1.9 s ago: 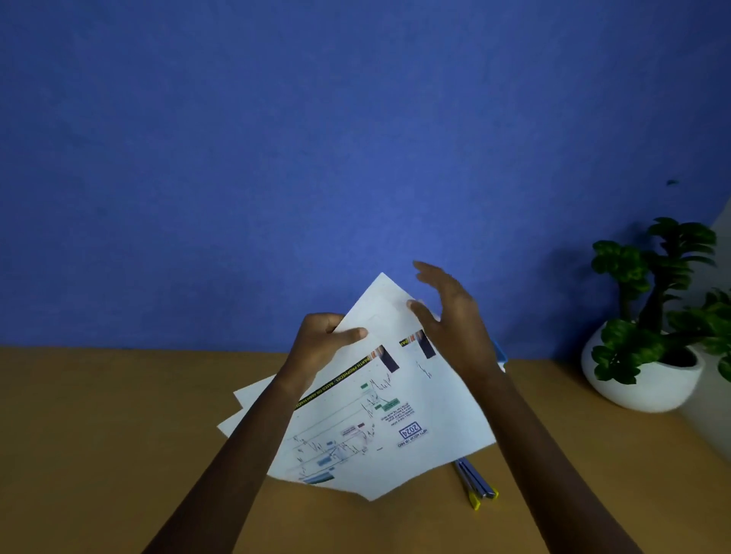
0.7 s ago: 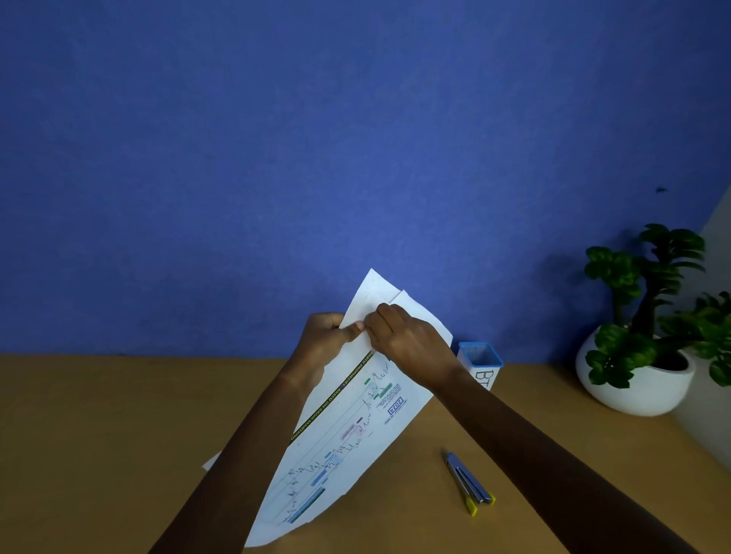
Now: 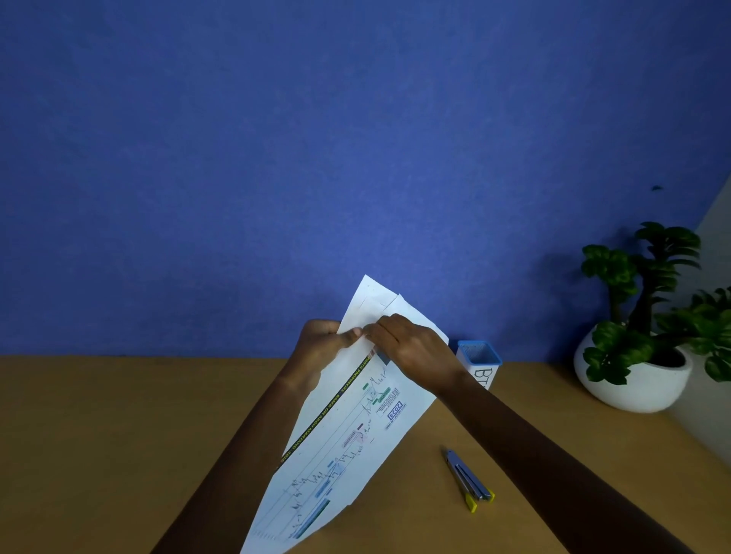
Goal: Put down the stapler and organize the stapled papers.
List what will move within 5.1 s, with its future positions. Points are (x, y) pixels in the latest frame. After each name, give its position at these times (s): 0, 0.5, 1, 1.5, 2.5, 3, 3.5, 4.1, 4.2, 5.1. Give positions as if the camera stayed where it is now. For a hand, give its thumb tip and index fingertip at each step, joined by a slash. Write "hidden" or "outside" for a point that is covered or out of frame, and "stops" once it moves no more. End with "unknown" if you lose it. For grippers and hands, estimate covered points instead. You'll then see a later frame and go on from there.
stack of printed white papers: (337, 428) (341, 429) (351, 451) (350, 423) (353, 400) (359, 381) (355, 391) (365, 395) (365, 396) (361, 383)
left hand: (362, 322)/(362, 327) (367, 320)/(365, 331) (371, 322)/(370, 329) (373, 318)/(372, 330) (367, 308)/(365, 317) (358, 301)/(361, 313) (354, 312)/(358, 317) (356, 309)/(358, 313) (355, 310)/(357, 315) (359, 317)/(355, 317)
right hand: (378, 363)/(370, 335) (375, 366)/(370, 334) (380, 358)/(380, 338) (372, 354)/(375, 324) (376, 306)/(375, 323) (372, 300)/(364, 317) (363, 311)/(360, 324) (359, 314)/(356, 324) (361, 312)/(361, 323) (367, 319)/(365, 323)

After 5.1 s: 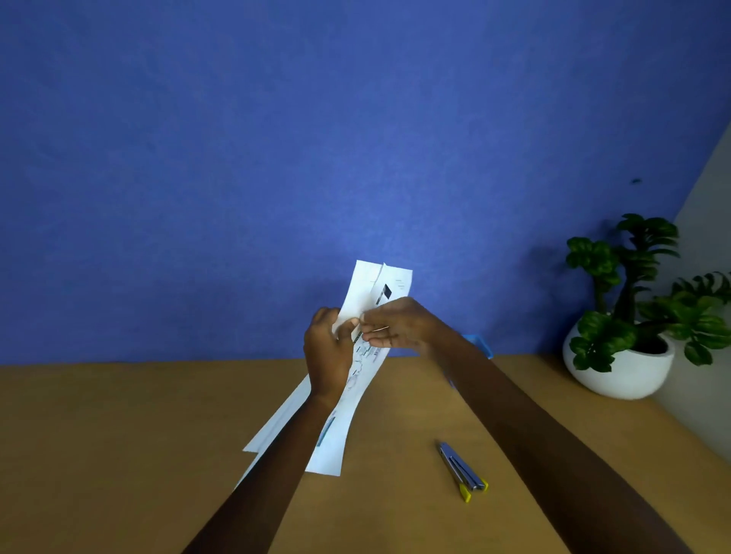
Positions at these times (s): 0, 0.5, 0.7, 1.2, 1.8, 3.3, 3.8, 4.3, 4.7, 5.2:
stack of printed white papers: (353, 379) (356, 385) (359, 389) (363, 384) (355, 371) (361, 442) stops
left hand: (349, 314)/(345, 314) (347, 310)/(348, 313) (351, 312)/(356, 321) (350, 309)/(356, 320) (339, 313)/(342, 319) (324, 436)/(304, 415) (332, 438)/(302, 432) (337, 438)/(300, 427) (339, 437)/(294, 424) (328, 436)/(306, 430)
right hand: (357, 316)/(355, 320) (358, 308)/(356, 313) (361, 304)/(362, 314) (361, 308)/(357, 319) (375, 323)/(373, 332) (474, 350)/(470, 358) (486, 342)/(486, 344) (444, 368)/(442, 384) (386, 434)/(412, 412) (398, 443)/(417, 427)

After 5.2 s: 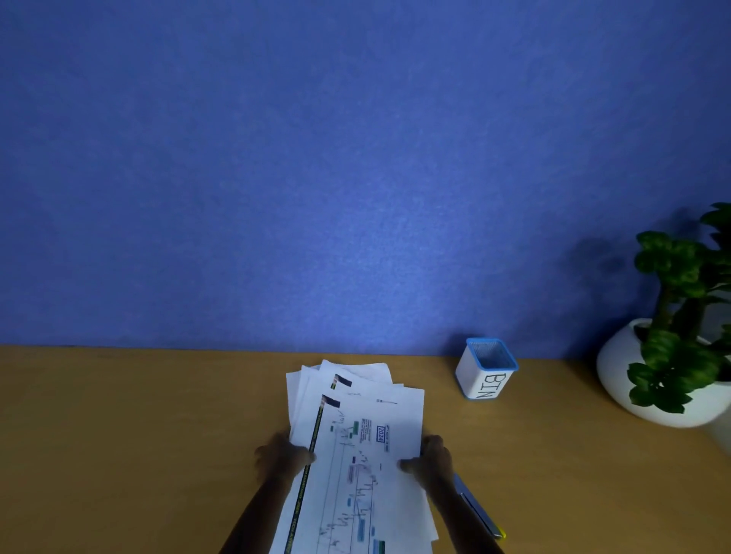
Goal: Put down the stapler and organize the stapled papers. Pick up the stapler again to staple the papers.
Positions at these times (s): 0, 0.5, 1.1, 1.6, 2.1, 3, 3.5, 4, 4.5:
stack of printed white papers: (355, 466) (363, 359) (349, 403) (350, 408) (350, 400) (338, 404) (366, 414) (372, 413) (365, 418)
metal stapler with yellow tips: (479, 509) (479, 509) (479, 509) (479, 509) (479, 509) (439, 409) (430, 374) (431, 389) (414, 342)
left hand: (314, 456)/(289, 445) (313, 361)/(310, 336) (309, 393)/(305, 372) (304, 396)/(304, 374) (313, 387)/(311, 372) (310, 375)/(312, 359) (335, 378)/(338, 352) (341, 374)/(341, 351) (339, 377)/(344, 352)
right hand: (398, 468)/(421, 447) (421, 367)/(427, 354) (396, 398)/(403, 383) (410, 399)/(417, 381) (420, 424)/(419, 411) (452, 392)/(429, 391) (447, 383)/(415, 344) (433, 345)/(414, 349) (401, 342)/(401, 334)

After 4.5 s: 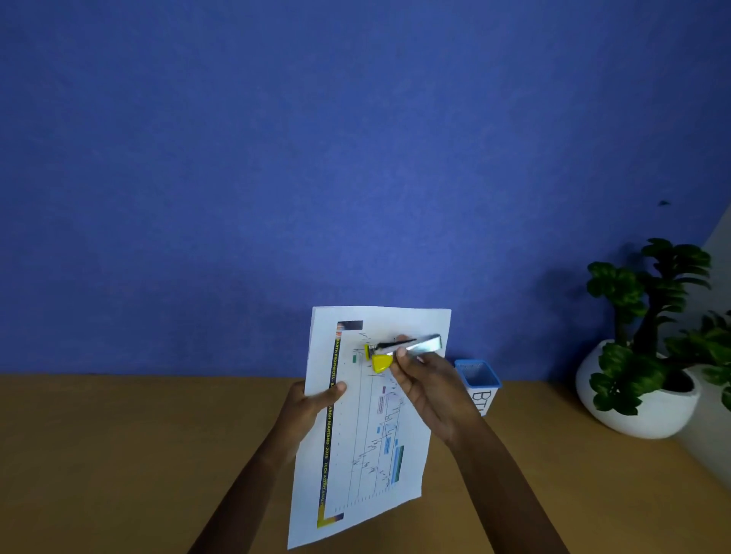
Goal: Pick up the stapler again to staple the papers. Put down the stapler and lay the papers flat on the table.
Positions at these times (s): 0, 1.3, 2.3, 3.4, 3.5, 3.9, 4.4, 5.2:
stack of printed white papers: (365, 419) (376, 440) (343, 426) (340, 423) (342, 420) (334, 457) (332, 450) (332, 448)
metal stapler with yellow tips: (403, 350) (372, 321) (450, 382) hidden hidden (459, 482) (459, 482) (456, 477)
left hand: (343, 385)/(347, 365) (358, 395)/(362, 373) (318, 391)/(318, 366) (315, 383)/(316, 362) (307, 382)/(310, 366) (271, 465)/(265, 446) (270, 479)/(271, 454) (297, 465)/(283, 438)
right hand: (394, 351)/(393, 344) (358, 328)/(354, 316) (444, 382)/(450, 383) (397, 440)/(394, 444) (400, 439)/(398, 444) (382, 459)/(381, 461) (378, 455)/(385, 449) (447, 483)/(468, 472)

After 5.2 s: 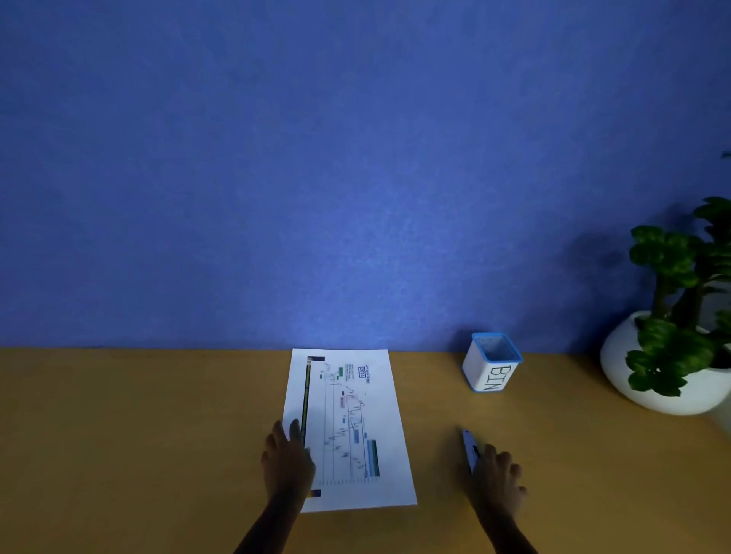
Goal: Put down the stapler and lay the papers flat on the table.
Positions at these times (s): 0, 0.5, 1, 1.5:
metal stapler with yellow tips: (473, 455) (432, 409) (417, 392) (420, 392)
left hand: (307, 442)/(292, 414) (322, 434)/(305, 403) (331, 429)/(316, 399) (345, 433)/(326, 396)
right hand: (463, 460)/(485, 449) (423, 411)/(441, 402) (406, 397)/(427, 386) (388, 398)/(397, 406)

